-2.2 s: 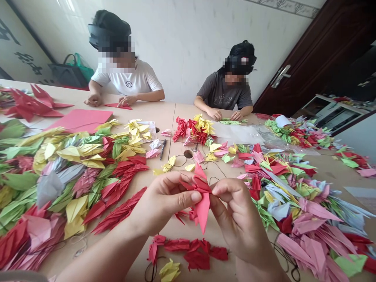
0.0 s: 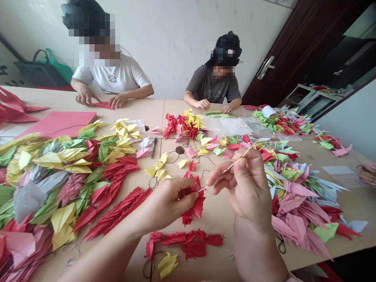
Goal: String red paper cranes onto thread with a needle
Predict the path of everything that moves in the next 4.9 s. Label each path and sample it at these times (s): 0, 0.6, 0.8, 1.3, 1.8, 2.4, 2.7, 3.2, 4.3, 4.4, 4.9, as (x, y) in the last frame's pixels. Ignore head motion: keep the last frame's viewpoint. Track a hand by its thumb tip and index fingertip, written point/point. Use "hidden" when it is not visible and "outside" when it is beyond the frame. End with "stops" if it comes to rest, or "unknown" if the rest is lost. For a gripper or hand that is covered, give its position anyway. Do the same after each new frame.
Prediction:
bunch of red paper cranes: (194, 200) (194, 208) (196, 207) (204, 213) (194, 203) (190, 204) (191, 205) (189, 204) (188, 205) (190, 202) (187, 204)
white thread: (226, 170) (244, 193) (250, 196) hidden hidden hidden hidden hidden hidden hidden hidden
left hand: (195, 194)/(192, 204) (197, 198)/(193, 208) (205, 193)/(206, 183) (185, 220)/(190, 202) (168, 200)/(169, 202) (168, 203)/(172, 202) (169, 202)/(169, 207) stops
right hand: (239, 159)/(235, 160) (294, 180)/(288, 180) (295, 185)/(288, 185) (243, 197)/(239, 195) (228, 196)/(224, 199) (209, 200)/(204, 199) (214, 200)/(210, 205) (208, 204)/(208, 205) (207, 204)/(206, 209) (211, 203)/(209, 207) (191, 208)/(188, 203)

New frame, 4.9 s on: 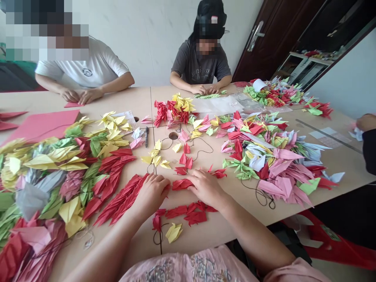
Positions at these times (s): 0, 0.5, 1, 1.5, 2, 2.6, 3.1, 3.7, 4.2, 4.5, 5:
bunch of red paper cranes: (185, 183) (186, 183) (179, 183) (173, 183) (173, 182) (192, 183) (176, 200) (144, 192) (144, 188) (154, 182) (170, 176)
white thread: hidden hidden hidden hidden hidden (219, 153) (194, 154) (133, 150) (141, 159) (154, 148) (169, 142)
left hand: (168, 186)/(169, 189) (168, 187)/(170, 189) (160, 191)/(164, 185) (160, 190)/(164, 184) (155, 186)/(162, 182) (167, 187)/(173, 178) (183, 166)/(192, 182) (137, 145)/(141, 154) (142, 142)/(147, 149) (154, 150)/(164, 157) (160, 152)/(176, 142)
right hand: (189, 186)/(186, 182) (193, 182)/(190, 179) (184, 182)/(183, 186) (177, 188)/(176, 188) (181, 182)/(175, 176) (242, 142)/(230, 129) (236, 127)/(219, 110) (242, 126)/(244, 112) (194, 179)/(187, 181) (170, 158)/(161, 156) (170, 151)/(168, 155)

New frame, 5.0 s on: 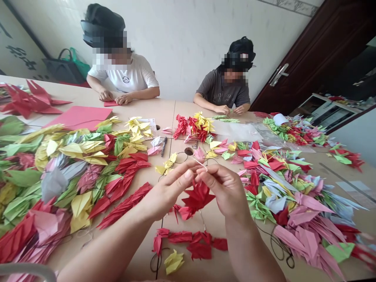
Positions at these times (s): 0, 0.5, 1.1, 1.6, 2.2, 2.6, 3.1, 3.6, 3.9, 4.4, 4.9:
bunch of red paper cranes: (197, 199) (196, 186) (201, 182) (200, 186) (206, 190) (203, 189) (207, 186) (208, 187) (206, 184) (214, 186) (211, 181)
white thread: (200, 163) (223, 160) (229, 164) (215, 173) (234, 167) (225, 170) (225, 171) (231, 167) (219, 173) (243, 164) (237, 170)
left hand: (193, 172)/(205, 164) (189, 169)/(204, 171) (198, 182)/(195, 178) (203, 191)/(202, 188) (198, 188)/(203, 165) (198, 185)/(201, 166) (202, 193)/(202, 162) (203, 190)/(202, 167) (204, 189)/(202, 167) (207, 203)/(210, 173) (206, 197)/(203, 180)
right hand: (199, 172)/(196, 176) (222, 161)/(219, 167) (229, 170)/(223, 170) (207, 181)/(209, 183) (226, 174)/(226, 179) (215, 179)/(218, 182) (215, 176)/(218, 183) (220, 174)/(221, 179) (209, 181)/(215, 184) (232, 170)/(232, 175) (222, 174)/(227, 176)

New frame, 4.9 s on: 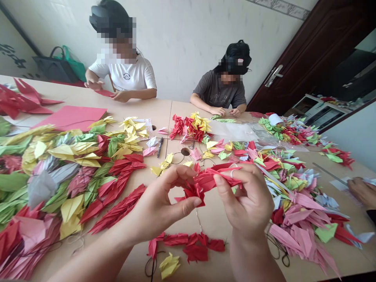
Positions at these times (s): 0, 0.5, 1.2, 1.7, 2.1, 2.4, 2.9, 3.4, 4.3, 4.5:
bunch of red paper cranes: (206, 183) (205, 183) (209, 184) (200, 182) (195, 186) (193, 187) (209, 184) (210, 184) (198, 186) (204, 182)
white thread: (232, 172) (232, 171) (247, 168) (222, 171) (214, 176) (209, 180) (237, 169) (246, 166) (213, 173) (221, 170)
left hand: (200, 199)/(198, 182) (205, 207)/(197, 179) (200, 199)/(199, 188) (194, 188)/(192, 185) (191, 186)/(190, 187) (194, 189)/(192, 189) (199, 195)/(202, 170) (196, 195)/(196, 172) (195, 185)/(196, 177) (198, 189)/(198, 173)
right hand: (217, 175)/(222, 178) (216, 175)/(221, 177) (227, 171)/(235, 174) (209, 176)/(214, 180) (200, 186)/(205, 184) (198, 185)/(203, 188) (222, 172)/(227, 180) (231, 169)/(236, 177) (203, 180)/(207, 183) (211, 174)/(216, 180)

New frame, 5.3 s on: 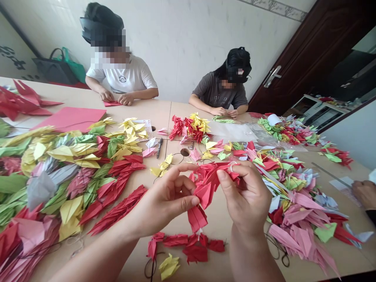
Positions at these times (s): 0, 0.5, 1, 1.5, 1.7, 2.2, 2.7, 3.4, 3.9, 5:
bunch of red paper cranes: (206, 188) (200, 180) (193, 188) (193, 187) (189, 190) (187, 191) (189, 190) (192, 190) (196, 200) (207, 194)
white thread: (232, 166) (220, 169) (207, 175) (216, 170) (206, 174) (206, 174) (213, 177) (223, 171) (217, 173) (246, 169)
left hand: (201, 198)/(199, 169) (201, 197)/(196, 163) (205, 199)/(202, 173) (202, 192)/(200, 181) (202, 193)/(201, 180) (203, 192)/(197, 183) (201, 187)/(192, 192) (204, 196)/(197, 190) (210, 216)/(207, 200) (211, 220)/(205, 201)
right hand: (220, 169)/(226, 177) (208, 177)/(213, 181) (199, 182)/(202, 187) (209, 177)/(204, 177) (203, 182)/(200, 185) (201, 185)/(196, 187) (213, 178)/(209, 186) (238, 172)/(228, 182) (230, 179)/(220, 190) (280, 169)/(267, 177)

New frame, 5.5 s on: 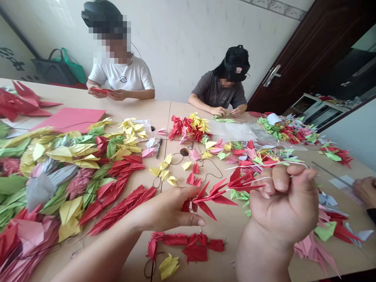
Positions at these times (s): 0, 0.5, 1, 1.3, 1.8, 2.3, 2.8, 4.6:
bunch of red paper cranes: (213, 193) (204, 204) (200, 218) (199, 206) (193, 209) (182, 214) (170, 230) (188, 125)
white thread: (267, 166) (230, 171) (243, 170) (230, 171) (218, 178) (227, 183) (224, 187) (122, 160)
left hand: (209, 226)/(201, 209) (210, 230)/(213, 191) (207, 218)/(203, 215) (208, 223)/(209, 178) (207, 204)/(202, 199) (201, 193)/(197, 195) (198, 208)/(193, 212) (121, 147)/(123, 153)
right hand: (311, 168)/(290, 175) (252, 175)/(239, 184) (270, 169)/(256, 179) (248, 173)/(236, 185) (242, 169)/(231, 181) (276, 167)/(265, 170) (276, 165)/(269, 166) (193, 111)/(195, 111)

